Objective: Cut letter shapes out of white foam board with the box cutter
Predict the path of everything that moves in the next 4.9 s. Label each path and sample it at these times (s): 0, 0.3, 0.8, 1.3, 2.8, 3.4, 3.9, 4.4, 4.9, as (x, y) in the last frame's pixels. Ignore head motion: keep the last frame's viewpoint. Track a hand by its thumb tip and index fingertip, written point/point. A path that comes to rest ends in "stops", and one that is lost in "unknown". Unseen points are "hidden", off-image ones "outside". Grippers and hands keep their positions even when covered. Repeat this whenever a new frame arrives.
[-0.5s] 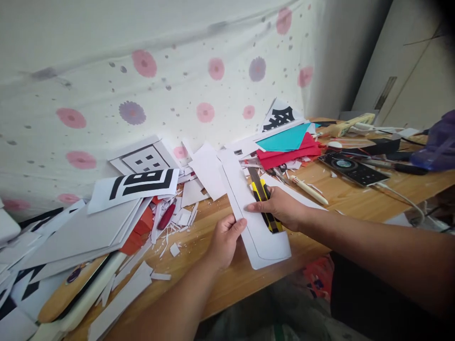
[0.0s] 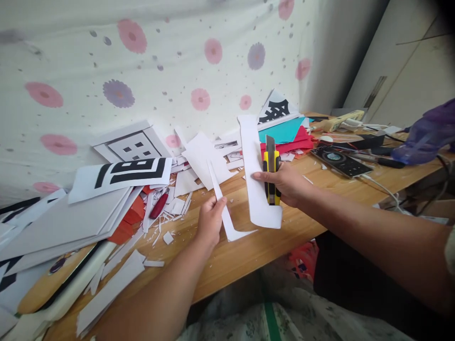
yellow and black box cutter: (271, 172) (266, 177) (265, 191) (302, 188) (287, 212) (288, 211) (289, 205) (289, 200) (299, 176)
hook-shaped white foam letter piece: (256, 177) (250, 182) (207, 186) (241, 218) (259, 209) (262, 215) stops
thin pointed L-shaped foam offcut: (226, 216) (227, 206) (223, 183) stops
left hand: (226, 196)/(224, 206) (231, 197)/(230, 201) (234, 201)/(238, 211) (269, 222)/(257, 193) (279, 229)/(254, 217) (285, 239)/(256, 225) (285, 238)/(256, 228) stops
right hand: (253, 175)/(258, 170) (247, 184)/(254, 175) (246, 189)/(250, 189) (283, 184)/(284, 192) (287, 211)/(280, 208) (289, 206)/(281, 204) (287, 198)/(282, 198) (291, 194)/(284, 193) (289, 181)/(293, 182)

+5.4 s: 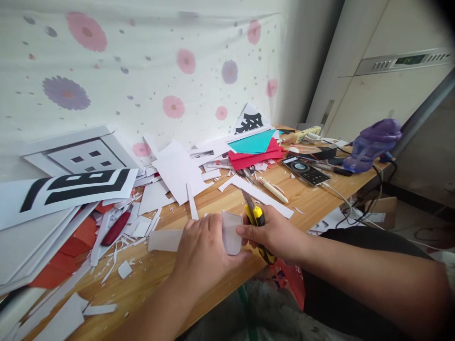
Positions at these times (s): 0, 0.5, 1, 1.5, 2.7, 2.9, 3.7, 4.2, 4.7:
yellow and black box cutter: (257, 225) (272, 207) (252, 230) (253, 228) (260, 231) (258, 233) (266, 214) (261, 230) (254, 245)
hook-shaped white foam letter piece: (227, 234) (225, 232) (223, 232) (223, 239) (227, 241) (229, 243) (234, 245) (232, 241) (227, 242)
left hand: (245, 247)/(224, 231) (237, 243)/(220, 230) (235, 241)/(218, 236) (240, 248)/(218, 248) (237, 252)/(221, 248) (238, 254)/(221, 250) (237, 254)/(226, 247) (244, 250)/(228, 237) (241, 251)/(218, 245)
right hand: (233, 231)/(245, 233) (249, 212)/(262, 219) (253, 231)/(250, 227) (254, 223)/(248, 221) (257, 233)/(254, 230) (254, 232)/(253, 231) (244, 217)/(252, 222) (240, 237)/(248, 240) (252, 245)/(250, 242)

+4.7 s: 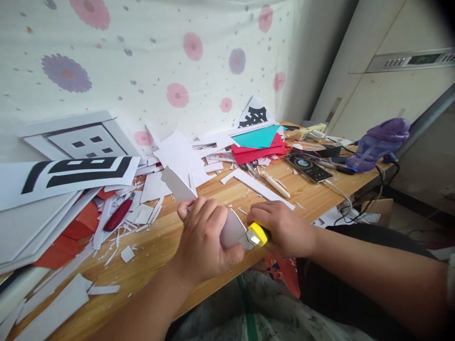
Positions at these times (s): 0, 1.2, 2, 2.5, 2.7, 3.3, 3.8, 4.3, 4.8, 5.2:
yellow and black box cutter: (257, 235) (263, 224) (262, 235) (263, 238) (262, 238) (263, 238) (260, 236) (257, 229) (257, 199) (259, 215)
hook-shaped white foam letter piece: (232, 230) (237, 239) (237, 244) (236, 243) (237, 244) (238, 245) (237, 245) (235, 245) (236, 245) (214, 205)
left hand: (245, 239)/(223, 233) (248, 246)/(229, 241) (252, 255)/(231, 248) (251, 250)/(227, 246) (250, 250)/(228, 246) (250, 252)/(228, 247) (249, 254)/(228, 248) (247, 253)/(229, 248) (251, 260)/(232, 252) (246, 240)/(239, 211)
right hand: (255, 235)/(253, 232) (259, 227)/(256, 224) (257, 234)/(256, 232) (257, 242)/(258, 238) (257, 239)/(257, 236) (257, 240)/(256, 238) (254, 240)/(254, 237) (253, 234)/(254, 232) (251, 210)/(255, 211) (241, 228)/(252, 229)

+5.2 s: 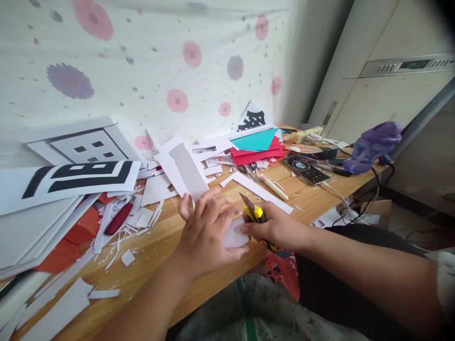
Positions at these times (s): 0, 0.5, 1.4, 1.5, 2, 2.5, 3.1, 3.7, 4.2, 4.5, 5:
yellow and black box cutter: (257, 217) (262, 210) (262, 206) (263, 204) (246, 216) (242, 197) (249, 202) (255, 208) stops
hook-shaped white foam letter piece: (213, 208) (213, 187) (214, 190) (213, 188) (204, 187) (187, 196) (231, 219) (297, 190) (286, 209) (279, 219) (231, 268)
thin pointed L-shaped foam offcut: hidden (189, 193) (189, 193) (189, 193) (189, 193) (189, 193) (189, 193) (199, 225) (172, 239) (172, 234) (172, 234)
left hand: (245, 242)/(237, 214) (218, 204)/(221, 206) (218, 204)/(217, 212) (217, 204)/(217, 212) (219, 205)/(217, 194) (183, 191)/(213, 190) (233, 244)/(251, 244) (202, 209)/(199, 197) (174, 219)/(174, 212) (196, 218)/(192, 208) (160, 231)/(168, 238)
right hand: (239, 230)/(250, 231) (240, 214)/(248, 216) (245, 209)/(249, 213) (247, 207)/(252, 210) (229, 236)/(234, 229) (241, 207)/(241, 197) (229, 207)/(230, 214) (288, 173)/(283, 172) unknown

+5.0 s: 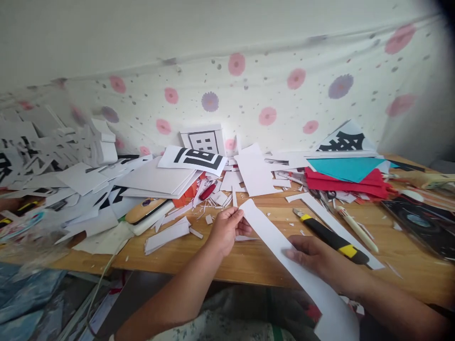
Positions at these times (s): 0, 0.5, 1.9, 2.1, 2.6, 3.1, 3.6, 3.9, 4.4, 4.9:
hook-shaped white foam letter piece: (295, 265) (277, 246) (277, 223) (284, 234) (276, 234) (249, 213) (252, 210) (248, 217) (252, 207) (252, 203)
rectangular white foam sheet: (255, 170) (255, 170) (253, 173) (269, 152) (298, 161) stops
hook-shaped white foam letter piece: hidden hidden hidden (241, 179) (241, 179) (249, 164) (266, 200) (260, 207) (257, 201) (257, 198)
left hand: (246, 209)/(246, 217) (237, 195)/(236, 204) (277, 219)/(272, 227) (285, 237)/(275, 243) (275, 213)/(270, 222) (246, 187)/(251, 190) (252, 189)/(250, 193) (244, 186)/(258, 193) (242, 185)/(261, 189) (244, 187)/(260, 188)
right hand: (285, 250)/(284, 261) (279, 253)/(281, 256) (268, 188)/(265, 184) (290, 150)/(291, 149) (298, 174)/(301, 170) (248, 191)/(249, 185) (268, 243)/(260, 238) (251, 260)/(246, 250) (250, 248)/(249, 246) (245, 252)/(246, 245)

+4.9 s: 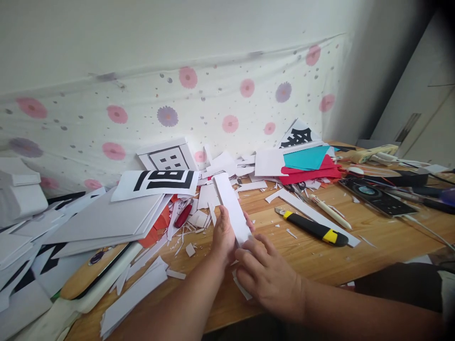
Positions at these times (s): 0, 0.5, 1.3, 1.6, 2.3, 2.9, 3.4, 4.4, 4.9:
yellow and black box cutter: (313, 227) (313, 227) (313, 227) (313, 227) (313, 227) (313, 227) (297, 217) (317, 192) (317, 192)
hook-shaped white foam letter piece: (233, 220) (231, 228) (225, 222) (226, 225) (227, 232) (244, 228) (263, 239) (294, 248) (297, 255)
hook-shaped white foam letter piece: (235, 216) (230, 229) (228, 221) (228, 224) (228, 230) (248, 226) (270, 236) (306, 241) (302, 247)
long angled white foam strip: (313, 213) (313, 213) (313, 213) (313, 213) (313, 213) (313, 213) (296, 198) hidden hidden
left hand: (221, 205)/(239, 200) (212, 201)/(233, 198) (206, 197)/(227, 196) unknown
right hand: (238, 284)/(238, 273) (251, 254)/(261, 261) (276, 266)/(276, 270) (258, 248)/(251, 250) (242, 217)/(238, 217) (245, 249)/(244, 216) (317, 233)/(303, 215) (277, 237)/(271, 213) (280, 237)/(270, 218)

